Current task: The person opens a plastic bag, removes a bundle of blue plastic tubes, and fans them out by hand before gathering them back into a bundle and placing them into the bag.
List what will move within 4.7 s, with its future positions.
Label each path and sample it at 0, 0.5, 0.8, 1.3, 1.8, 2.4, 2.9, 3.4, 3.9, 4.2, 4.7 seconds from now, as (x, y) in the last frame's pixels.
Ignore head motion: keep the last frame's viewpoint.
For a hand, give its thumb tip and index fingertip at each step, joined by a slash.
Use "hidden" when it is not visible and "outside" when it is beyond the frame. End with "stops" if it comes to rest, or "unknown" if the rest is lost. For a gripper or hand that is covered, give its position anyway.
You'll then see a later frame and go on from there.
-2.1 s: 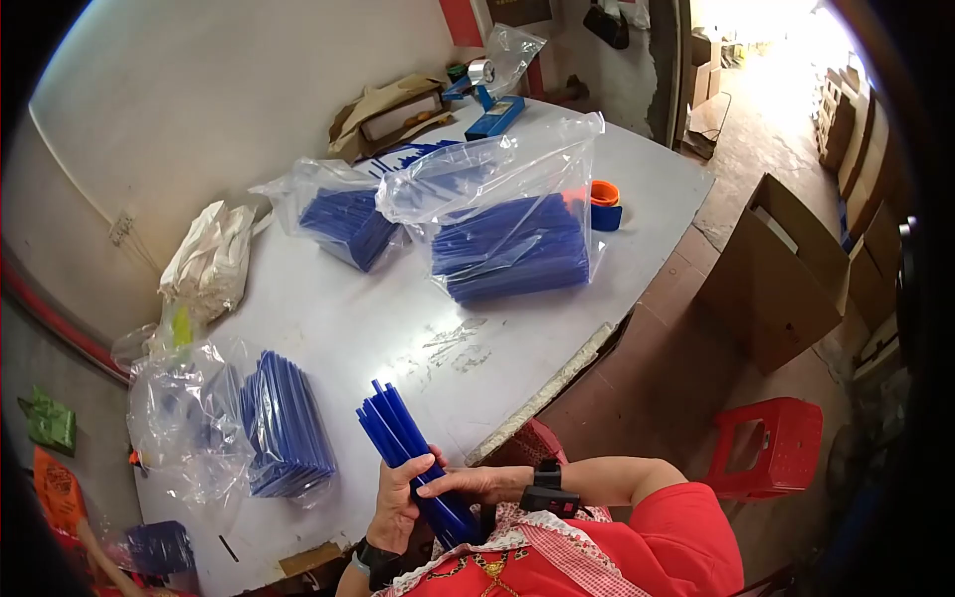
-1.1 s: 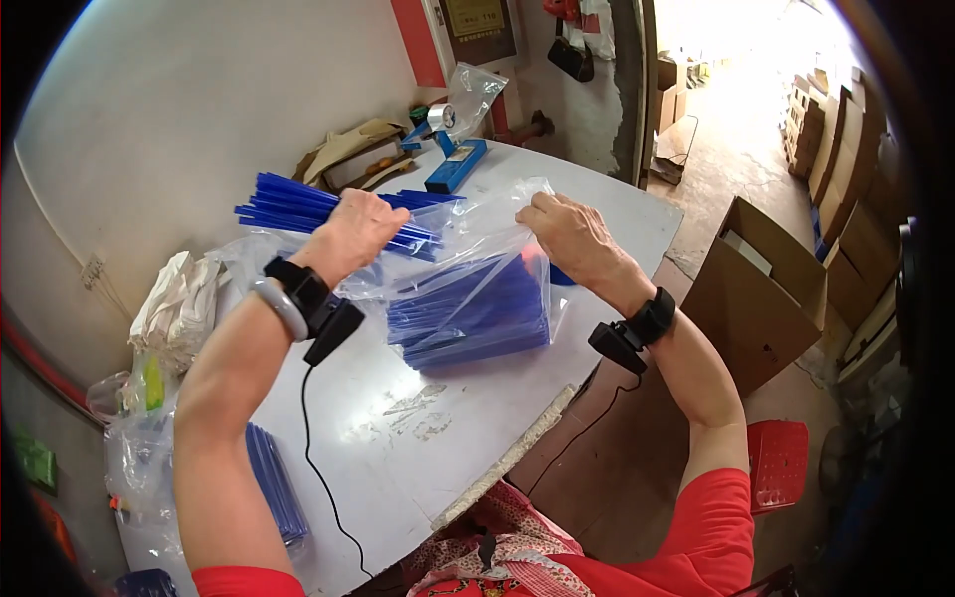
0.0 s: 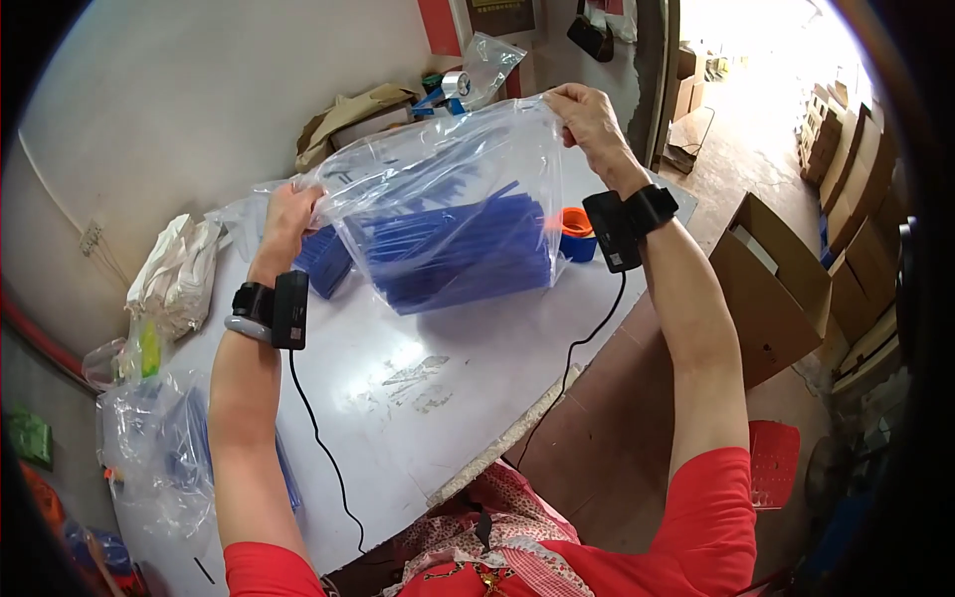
large clear plastic bag of blue tubes: (451, 216) (466, 248) (444, 257) (460, 248) stops
bundle of blue plastic tubes: hidden hidden hidden hidden hidden (206, 437) (188, 424) (344, 417) (330, 368) (350, 365) (368, 395)
left hand: (332, 201)/(330, 209) (299, 235)/(327, 238) (363, 279)/(396, 278) (168, 387)/(171, 372) (223, 456)/(214, 447) (220, 458)/(198, 446) (222, 434)/(207, 417) (354, 412)/(348, 402) (340, 379)/(324, 361) (353, 382)/(339, 360) (376, 392)/(379, 387)
right hand: (543, 95)/(544, 104) (595, 171)/(580, 174) (517, 246)/(514, 223) (612, 237)/(593, 232) (612, 291)/(603, 278) (590, 329)/(583, 316) (384, 412)/(371, 387) (359, 405)/(357, 394) (377, 418)/(377, 387) (385, 388)/(380, 346) (382, 372)/(376, 373)

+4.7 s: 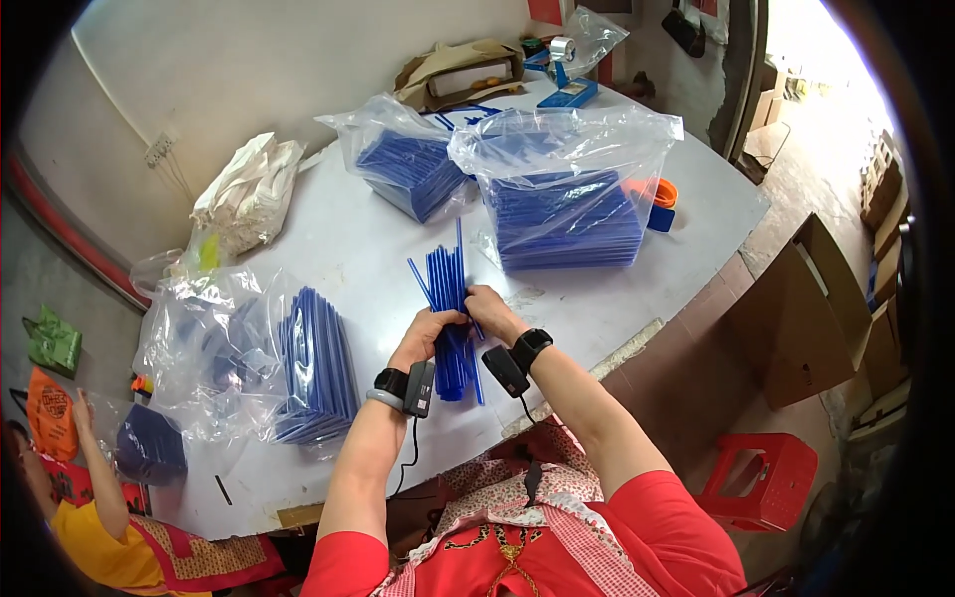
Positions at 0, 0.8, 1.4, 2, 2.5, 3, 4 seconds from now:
bundle of blue plastic tubes: (451, 321) (444, 391) (456, 430) (468, 437) stops
left hand: (464, 316)/(467, 313) (463, 397)/(462, 377) (462, 448)/(458, 422) (462, 462)/(461, 440) (460, 463)/(458, 440) stops
right hand: (466, 302)/(458, 303) (454, 377)/(454, 378) (485, 400)/(471, 390) (498, 437)/(484, 418) (507, 432)/(495, 415) (506, 445)/(490, 424) unknown

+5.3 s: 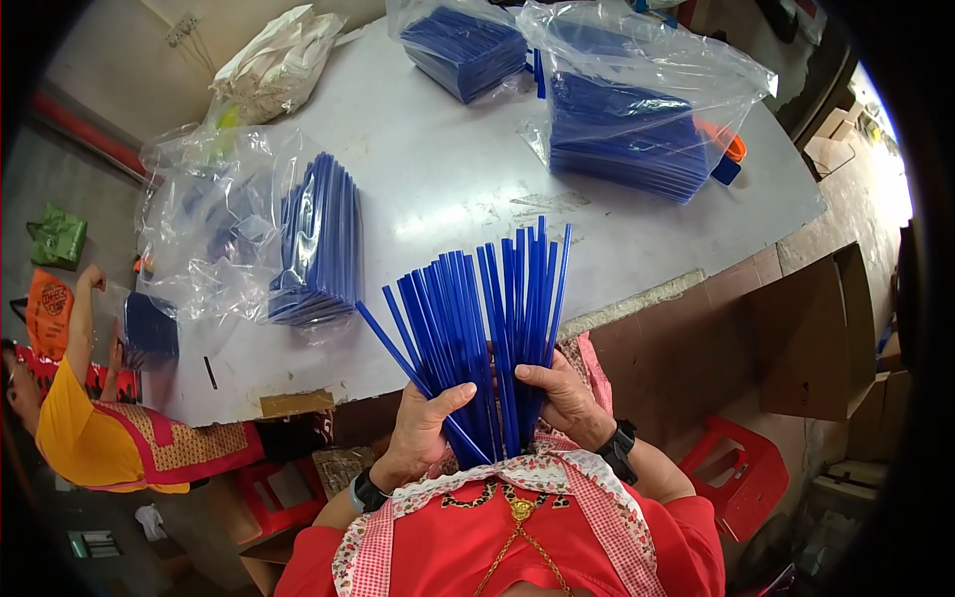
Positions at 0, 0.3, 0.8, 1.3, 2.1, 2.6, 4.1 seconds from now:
bundle of blue plastic tubes: (477, 351) (480, 349) (467, 348) (468, 352) (467, 353) (456, 327) (489, 335)
left hand: (474, 386)/(471, 354) (473, 388)/(471, 353) (485, 375)/(470, 343) (475, 373)/(462, 340) (471, 379)/(459, 344) (462, 316)/(469, 302) (510, 349)/(512, 317)
right hand: (517, 368)/(507, 339) (518, 369)/(501, 339) (487, 397)/(477, 351) (506, 361)/(493, 337) (512, 360)/(491, 340) (466, 386)/(471, 335) (504, 259)/(485, 261)

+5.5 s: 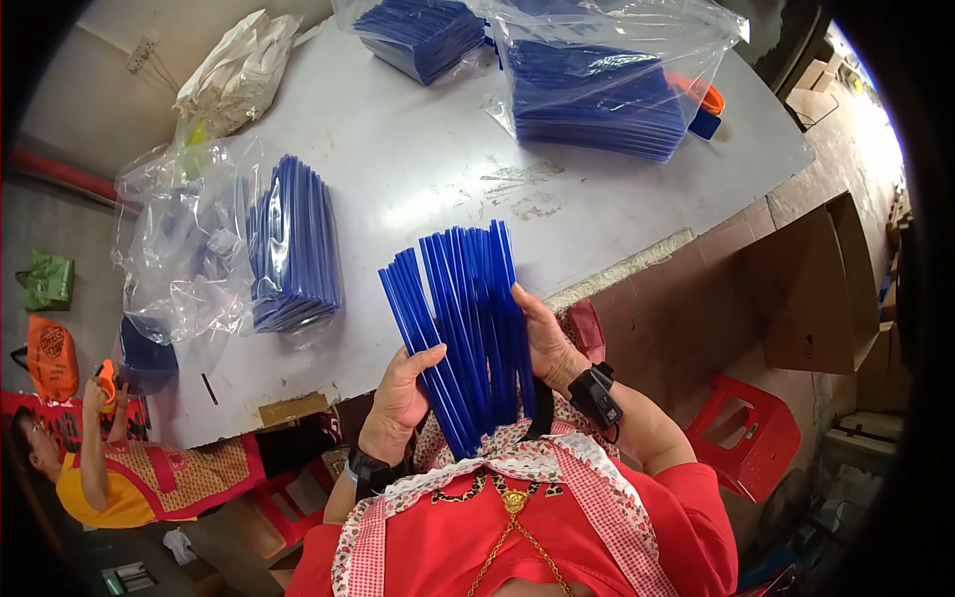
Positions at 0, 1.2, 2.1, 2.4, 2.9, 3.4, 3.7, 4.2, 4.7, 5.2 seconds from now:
bundle of blue plastic tubes: (466, 334) (451, 298) (552, 380) (525, 408) (551, 375) (547, 305) (469, 335) (468, 342) (471, 333) (447, 296)
left hand: (441, 348)/(448, 325) (476, 338)/(454, 282) (525, 431)/(560, 390) (523, 415)/(551, 419) (536, 414)/(563, 410) (540, 281)/(539, 250) (468, 307)/(454, 273) (444, 319)/(440, 312) (432, 384)/(428, 365) (440, 265)/(467, 247)
right hand: (514, 284)/(477, 288) (476, 269)/(456, 256) (592, 414)/(568, 374) (566, 412)/(527, 378) (574, 435)/(573, 384) (538, 365)/(521, 325) (480, 366)/(462, 344) (479, 378)/(467, 357) (488, 359)/(461, 344) (465, 339)/(443, 321)

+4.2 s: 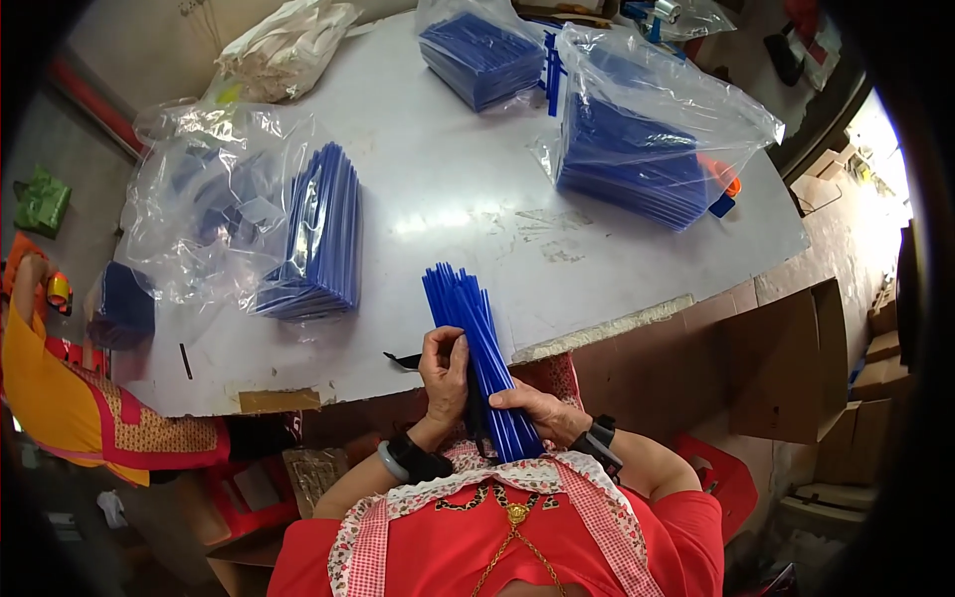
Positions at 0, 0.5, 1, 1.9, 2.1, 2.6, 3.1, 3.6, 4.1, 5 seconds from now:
bundle of blue plastic tubes: (480, 363) (488, 354) (484, 315) (490, 346) (487, 352) (487, 352) (492, 351) (495, 351) (496, 349) (488, 351)
left hand: (462, 337)/(459, 330) (439, 398)/(433, 378) (491, 284)/(508, 273) (479, 353)/(475, 312) (473, 364)/(472, 322) (459, 376)/(466, 325) (453, 381)/(469, 328) (466, 370)/(468, 331) (478, 367)/(470, 335) (496, 354)/(470, 321)
right hand: (490, 398)/(473, 377) (505, 381)/(473, 363) (497, 358)/(467, 338) (509, 368)/(495, 346) (510, 377)/(497, 357) (519, 384)/(506, 356) (526, 387)/(512, 353) (533, 390)/(519, 351) (535, 386)/(523, 350) (520, 396)/(510, 353)

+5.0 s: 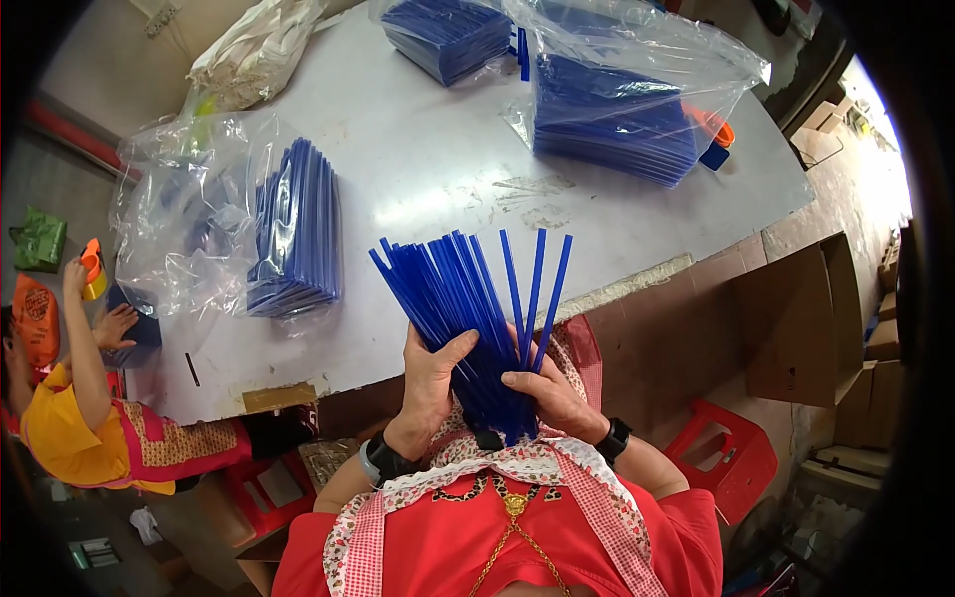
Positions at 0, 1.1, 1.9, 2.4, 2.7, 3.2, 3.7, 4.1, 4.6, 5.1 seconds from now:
large clear plastic bag of blue tubes: (627, 93) (627, 93) (627, 93) (627, 93) (644, 96) (648, 70) (625, 83) (628, 79) (617, 86) (617, 86)
bundle of blue plastic tubes: (472, 331) (473, 335) (431, 70) outside (628, 69) hidden hidden hidden hidden hidden
left hand: (477, 335)/(452, 301) (444, 355)/(439, 316) (476, 91)/(475, 72) outside (615, 62)/(644, 55) (503, 28)/(484, 16) (515, 57)/(515, 53) (498, 8)/outside (241, 53)/(245, 55) (282, 214)/(275, 222)
right hand: (508, 377)/(497, 331) (513, 369)/(503, 327) (484, 236)/(486, 136) (720, 95)/(731, 43) (695, 204)/(703, 163) (725, 124)/(728, 94) (721, 52)/(723, 53) (735, 51)/(737, 54) (749, 85)/(747, 64) (681, 161)/(675, 138)

